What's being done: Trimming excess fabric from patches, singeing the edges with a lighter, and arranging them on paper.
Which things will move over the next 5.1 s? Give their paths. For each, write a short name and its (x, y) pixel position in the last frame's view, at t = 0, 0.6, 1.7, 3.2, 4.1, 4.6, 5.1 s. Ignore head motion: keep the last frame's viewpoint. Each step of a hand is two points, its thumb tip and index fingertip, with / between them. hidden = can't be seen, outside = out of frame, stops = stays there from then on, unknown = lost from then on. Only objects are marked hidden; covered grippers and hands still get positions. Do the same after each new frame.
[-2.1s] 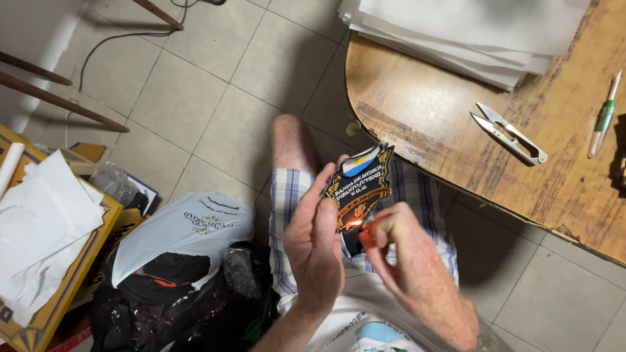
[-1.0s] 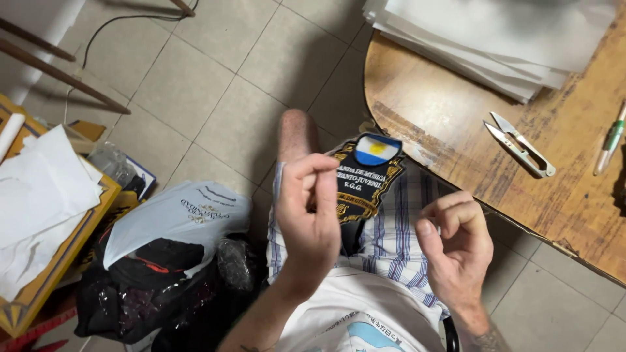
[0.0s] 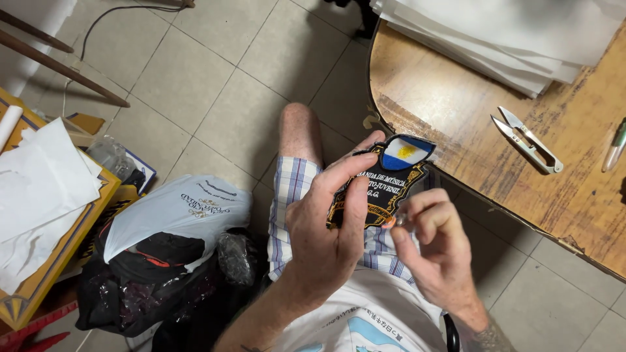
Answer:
black embroidered flag patch: (383, 186) (386, 191) (392, 200) (360, 181) (369, 161) (362, 161) (359, 164)
white lighter with red button: (402, 224) (409, 216) (430, 213) (452, 214) (393, 230) (408, 223) (401, 226)
left hand: (359, 181)/(371, 154) (362, 182)/(375, 158) (365, 184)/(377, 159) (352, 174)/(347, 113) (372, 183)/(356, 206) (365, 184)/(358, 193) (363, 184)/(356, 183)
right hand: (395, 233)/(421, 245) (403, 226)/(433, 241) (424, 223)/(457, 237) (419, 198)/(415, 200) (385, 232)/(413, 242) (400, 226)/(431, 236) (395, 231)/(426, 243)

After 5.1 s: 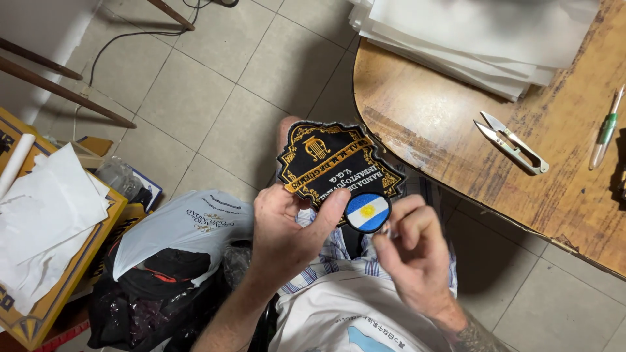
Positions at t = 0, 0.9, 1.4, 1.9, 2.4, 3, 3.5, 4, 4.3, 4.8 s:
black embroidered flag patch: (340, 173) (350, 167) (358, 171) (368, 173) (371, 175) (370, 176) (366, 184) (360, 178) (362, 180) (366, 181)
white lighter with red button: (384, 231) (379, 226) (386, 222) (388, 222) (400, 214) (421, 200) (461, 204) (439, 218) (419, 223) (395, 227)
left hand: (344, 192)/(338, 191) (348, 189)/(345, 182) (347, 187)/(350, 180) (351, 193)/(337, 162) (349, 189)/(341, 160) (349, 190)/(344, 157) (345, 195)/(354, 163) (370, 194)/(328, 141) (369, 189)/(306, 126) (376, 191)/(327, 139)
right hand: (379, 235)/(409, 246) (373, 234)/(405, 242) (380, 228)/(412, 239) (378, 232)/(414, 243) (390, 218)/(423, 227) (410, 208)/(444, 218) (436, 204)/(452, 183) (414, 197)/(408, 190) (418, 224)/(438, 229) (392, 227)/(424, 241)

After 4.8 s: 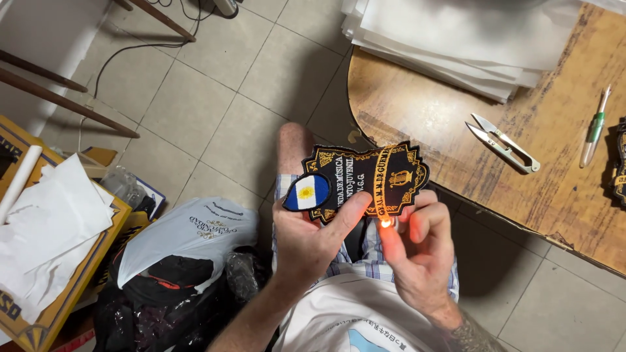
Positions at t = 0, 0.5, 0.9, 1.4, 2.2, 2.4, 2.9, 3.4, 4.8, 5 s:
black embroidered flag patch: (358, 183) (357, 186) (353, 184) (349, 181) (342, 183) (342, 182) (339, 183) (343, 158) (363, 164) (363, 164)
white lighter with red button: (389, 227) (397, 225) (394, 226) (403, 222) (408, 214) (409, 210) (407, 211) (409, 224) (394, 216) (377, 228)
left hand: (368, 192)/(320, 143) (365, 193)/(348, 182) (357, 190)/(347, 183) (352, 191)/(352, 180) (344, 189)/(347, 193) (345, 187)/(349, 193) (345, 185)/(347, 180) (344, 173)/(341, 169) (357, 177)/(358, 173) (357, 178)/(357, 170)
right hand: (386, 227)/(417, 240) (392, 229)/(423, 239) (389, 232)/(419, 242) (395, 228)/(427, 239) (400, 223)/(431, 235) (401, 218)/(433, 230) (401, 220)/(432, 232) (404, 229)/(429, 241) (388, 223)/(416, 239) (375, 238)/(405, 241)

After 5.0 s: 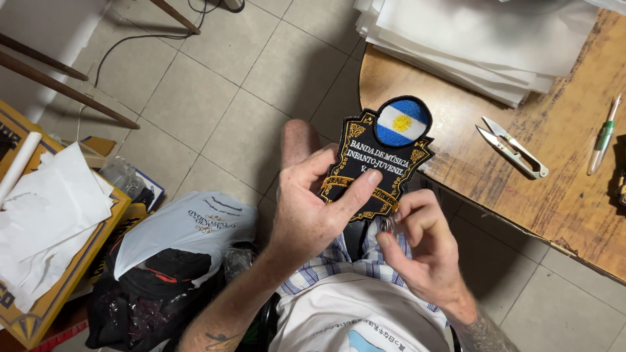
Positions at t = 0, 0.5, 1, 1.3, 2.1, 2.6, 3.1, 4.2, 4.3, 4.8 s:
black embroidered flag patch: (379, 160) (392, 187) (413, 213) (420, 222) (450, 241) (458, 243) (524, 255) outside outside outside
white lighter with red button: (387, 226) (438, 230) (474, 213) (491, 212) (510, 220) (517, 238) (560, 268) outside outside outside
left hand: (372, 174)/(372, 167) (360, 182)/(352, 218) (383, 210)/(379, 235) (390, 220)/(384, 241) (427, 239)/(430, 231) (442, 245)/(438, 235) (503, 260)/(495, 248) outside outside outside
right hand: (384, 236)/(415, 240) (409, 223)/(404, 225) (446, 196)/(437, 211) (452, 186)/(441, 189) (466, 189)/(463, 210) (474, 202)/(471, 219) (512, 240)/(518, 236) outside outside outside

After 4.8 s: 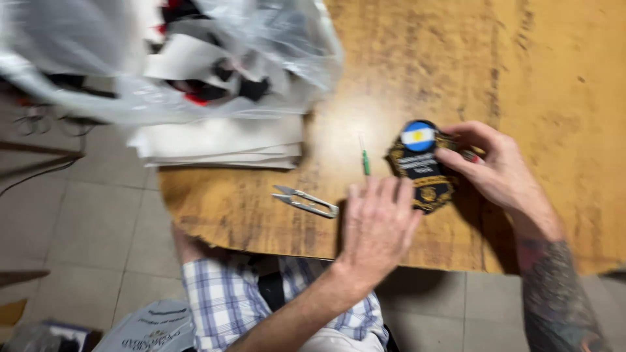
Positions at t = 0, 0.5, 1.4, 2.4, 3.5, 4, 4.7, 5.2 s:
black embroidered flag patch: (424, 166) (447, 116) stops
white lighter with red button: (471, 156) (511, 93) (496, 98) stops
metal thread snips: (306, 202) (306, 202) (313, 201) hidden hidden (404, 147) (422, 178) (433, 198)
stack of black embroidered patches: (424, 169) (447, 120) stops
translucent plastic bag of fabric scraps: (201, 57) (201, 57) (201, 57) (190, 24) (175, 23) (175, 23) (175, 23) hidden
white backing sheet with embroidered patch: hidden hidden hidden hidden (396, 166) (322, 246) (344, 202) (336, 216)
left hand: (421, 212)/(404, 183) (370, 231)/(363, 202) (317, 219)/(320, 204) (208, 100)/(5, 7) (220, 173)/(162, 128) (260, 275)/(282, 275) (318, 243)/(322, 220) (326, 253)/(343, 236)
right hand: (436, 153)/(440, 137) (475, 102)/(490, 68) (469, 127)/(471, 110) (328, 108)/(333, 100) (446, 214)/(488, 165) (403, 284)/(416, 241) (409, 151)/(409, 140) (448, 217)/(450, 185)

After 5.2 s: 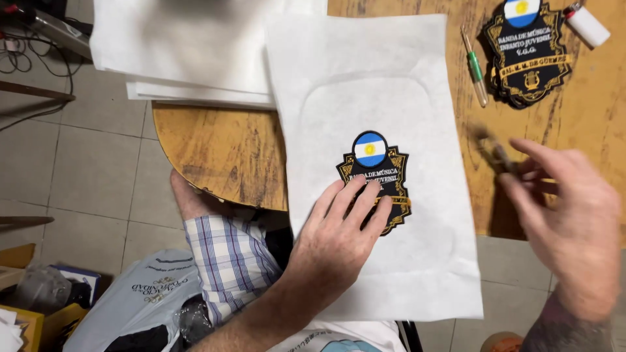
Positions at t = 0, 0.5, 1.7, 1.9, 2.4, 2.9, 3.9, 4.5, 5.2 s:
metal thread snips: (497, 156) (474, 214) (427, 195) (427, 193) (449, 184) (445, 188) (425, 196) stops
white backing sheet with embroidered patch: (374, 174) (383, 183) (394, 171) stops
left hand: (364, 217)/(385, 197) (405, 247)/(406, 198) (396, 225)/(408, 196) (398, 224)/(408, 196) (410, 186)/(404, 167) (405, 176)/(403, 180) (390, 181)/(390, 174) (368, 174)/(375, 184) (354, 187)/(368, 193)
right hand: (510, 180)/(520, 142) (460, 222)/(477, 186) (419, 203)/(431, 174) (423, 202)/(428, 175) (443, 191)/(456, 163) (438, 198)/(448, 169) (420, 208)/(423, 179) stops

